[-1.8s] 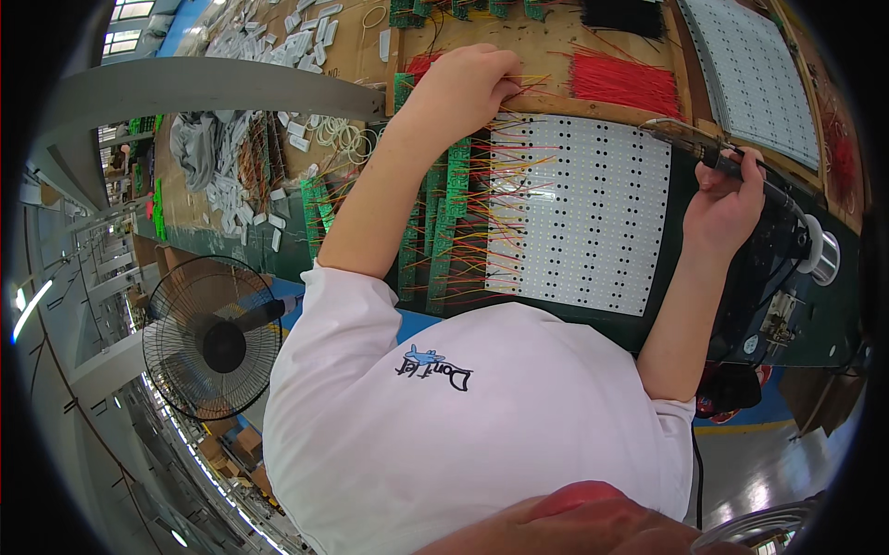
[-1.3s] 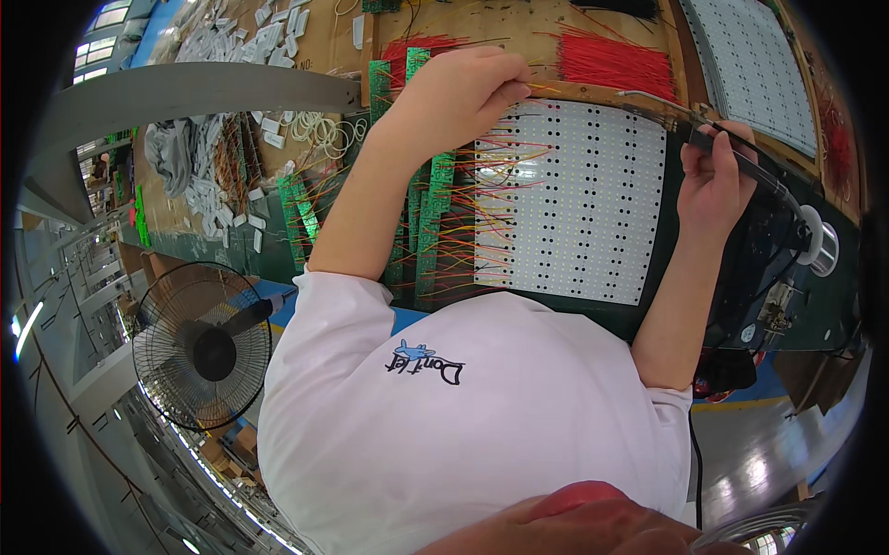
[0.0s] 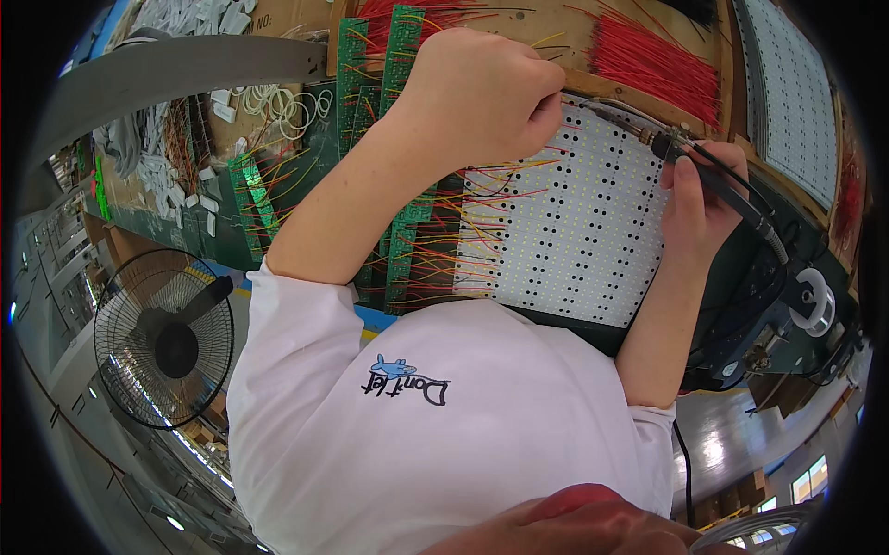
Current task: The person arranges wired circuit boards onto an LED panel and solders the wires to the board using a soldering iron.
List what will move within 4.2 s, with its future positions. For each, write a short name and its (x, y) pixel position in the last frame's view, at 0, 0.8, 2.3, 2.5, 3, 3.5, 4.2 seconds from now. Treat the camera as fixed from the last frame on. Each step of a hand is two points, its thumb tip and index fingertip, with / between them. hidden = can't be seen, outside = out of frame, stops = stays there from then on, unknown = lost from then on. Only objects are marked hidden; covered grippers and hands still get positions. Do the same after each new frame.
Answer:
soldering iron: (683, 157) (677, 152) (677, 154) (686, 160) (701, 163) (710, 162) (708, 154)
left hand: (540, 97)/(528, 95) (540, 96)/(530, 96) (542, 99)/(534, 95) (541, 100)/(533, 96) (547, 96)/(553, 84) (538, 109)/(557, 108) (489, 92)/(481, 79)
right hand: (676, 155)/(693, 150) (663, 152)/(684, 149) (666, 155)/(686, 150) (681, 159)/(700, 151) (706, 165)/(718, 152) (713, 161)/(725, 150) (716, 157)/(729, 144)

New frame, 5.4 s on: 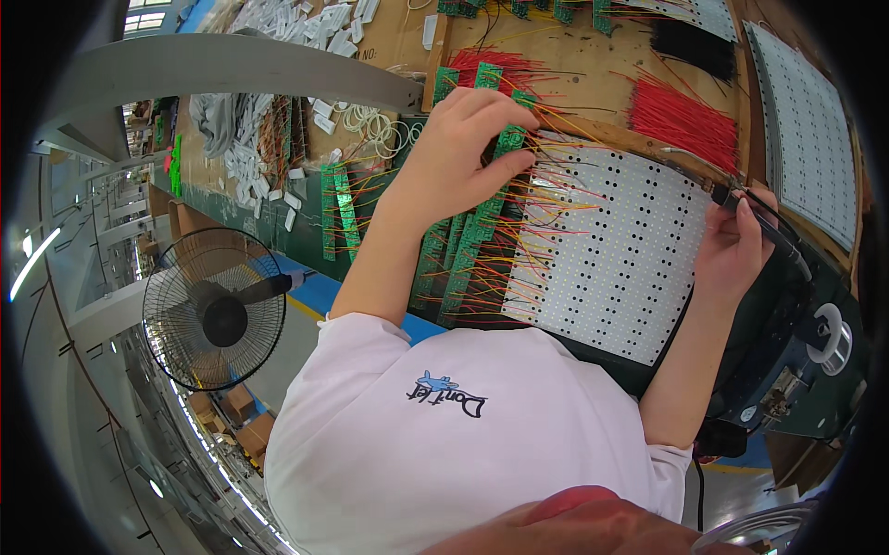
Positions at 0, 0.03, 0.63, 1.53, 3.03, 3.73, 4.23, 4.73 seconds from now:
soldering iron: (733, 203) (734, 203) (739, 204) (730, 207) (696, 204) (715, 208) stops
green circuit board with wires: (500, 164) (502, 152) (512, 139) (505, 134) (509, 129) (508, 128) (491, 227) (491, 227)
left hand: (526, 161)/(532, 137) (524, 154)/(528, 131) (537, 119)/(536, 111) (598, 161)/(606, 157) (601, 158)/(607, 154) (599, 160)/(605, 157) (545, 153)/(544, 133) (548, 140)/(553, 136)
right hand: (742, 201)/(749, 190) (742, 201)/(749, 190) (751, 206)/(756, 193) (736, 205)/(744, 200) (698, 210)/(711, 203) (725, 217)/(733, 201) (733, 213)/(736, 197) (732, 208)/(734, 196)

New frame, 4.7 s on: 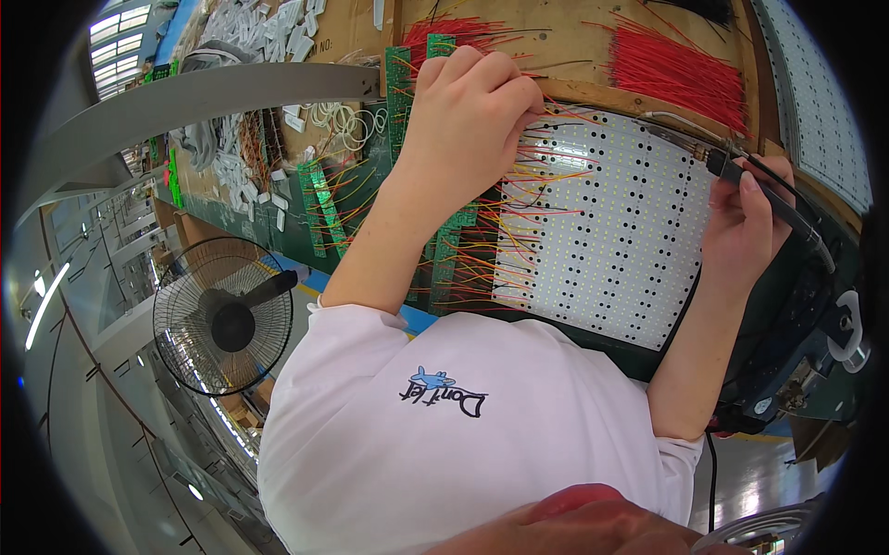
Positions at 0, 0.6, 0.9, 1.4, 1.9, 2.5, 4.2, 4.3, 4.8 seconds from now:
soldering iron: (732, 171) (742, 171) (744, 172) (746, 172) (728, 177) (710, 178) (730, 179) (728, 179) (722, 184)
left hand: (522, 109)/(527, 103) (476, 114)/(470, 97) (506, 114)/(501, 105) (541, 117)/(548, 109) (570, 124)/(568, 115) (566, 126)/(577, 126) (564, 127)/(571, 127) (564, 127)/(573, 125) (571, 137)/(577, 136)
right hand: (745, 176)/(747, 161) (757, 179)/(755, 161) (759, 180)/(759, 161) (762, 176)/(764, 161) (740, 179)/(747, 169) (718, 187)/(731, 178) (746, 182)/(753, 165) (743, 191)/(750, 171) (734, 190)/(744, 178)

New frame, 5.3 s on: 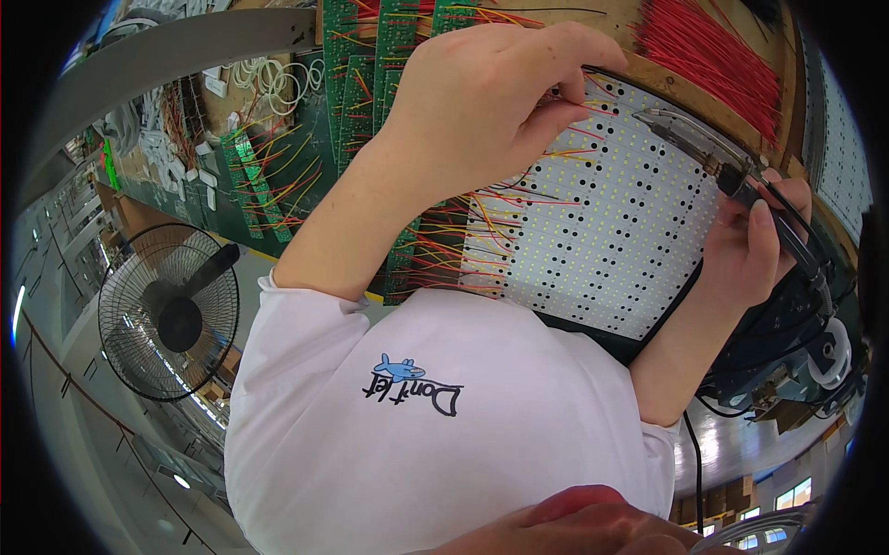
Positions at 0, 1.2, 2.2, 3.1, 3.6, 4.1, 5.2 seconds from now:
soldering iron: (745, 191) (722, 187) (720, 186) (733, 191) (733, 188) (741, 177) (742, 172)
left hand: (576, 110)/(609, 75) (577, 97)/(610, 79) (578, 100)/(602, 85) (571, 111)/(586, 101) (564, 94)/(586, 78) (454, 130)/(442, 112) (465, 97)/(457, 79)
right hand: (758, 203)/(768, 191) (735, 202)/(744, 194) (732, 201)/(741, 189) (746, 216)/(756, 195) (748, 208)/(756, 190) (756, 191)/(764, 172) (760, 190)/(763, 166)

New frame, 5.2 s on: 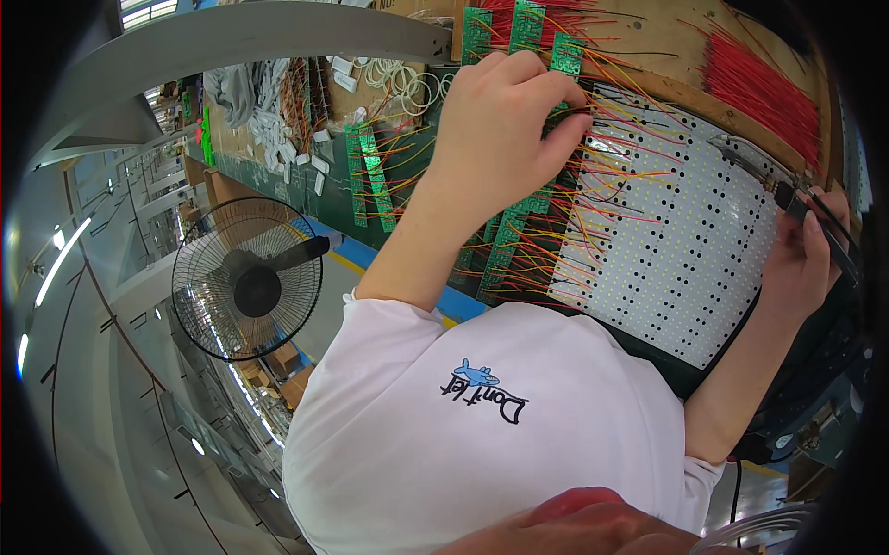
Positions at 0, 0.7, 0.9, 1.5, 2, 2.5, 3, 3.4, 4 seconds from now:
soldering iron: (795, 204) (799, 204) (797, 201) (796, 211) (785, 212) (774, 211) (772, 208) (775, 208) (789, 211)
left hand: (573, 122)/(568, 106) (580, 140)/(591, 133) (598, 153)/(616, 151) (649, 146)/(664, 140) (657, 147)/(661, 140) (659, 148)/(663, 135) (661, 148)/(665, 134) (662, 148)/(667, 135) (663, 171)/(658, 151)
right hand: (810, 219)/(812, 196) (812, 216)/(815, 193) (812, 211)/(813, 191) (810, 224)/(813, 204) (796, 216)/(805, 215) (786, 222)/(794, 213) (781, 216)/(792, 210) (786, 216)/(794, 211) (802, 226)/(805, 208)

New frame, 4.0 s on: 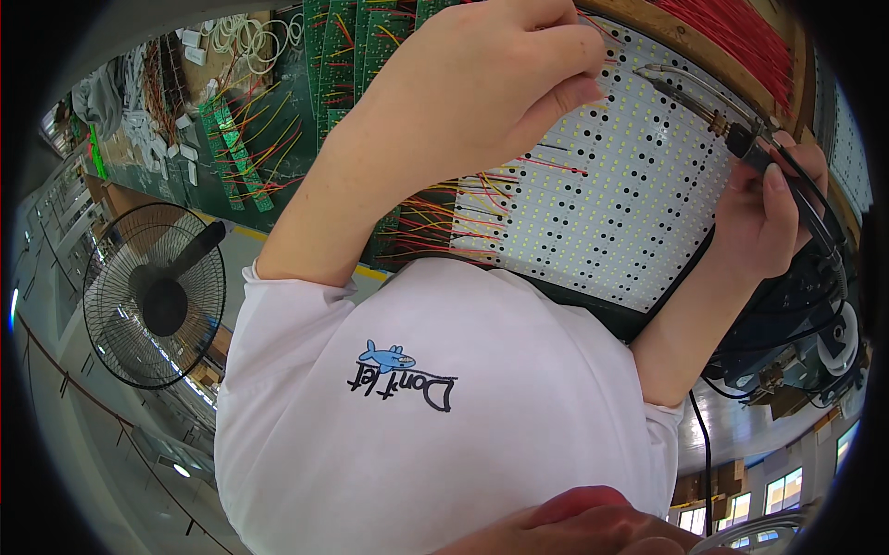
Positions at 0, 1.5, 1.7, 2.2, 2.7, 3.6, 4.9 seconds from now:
soldering iron: (754, 153) (737, 155) (733, 153) (755, 160) (763, 147) (760, 146) (730, 154)
left hand: (590, 95)/(582, 70) (592, 74)/(583, 59) (592, 75)/(582, 59) (585, 71)/(574, 57) (468, 44)/(468, 30) (537, 78)/(551, 55) (562, 90)/(556, 73)
right hand: (772, 174)/(776, 153) (752, 172)/(759, 158) (752, 172)/(758, 158) (779, 173)/(779, 154) (786, 163)/(781, 138) (783, 156)/(778, 141) (744, 167)/(745, 156)

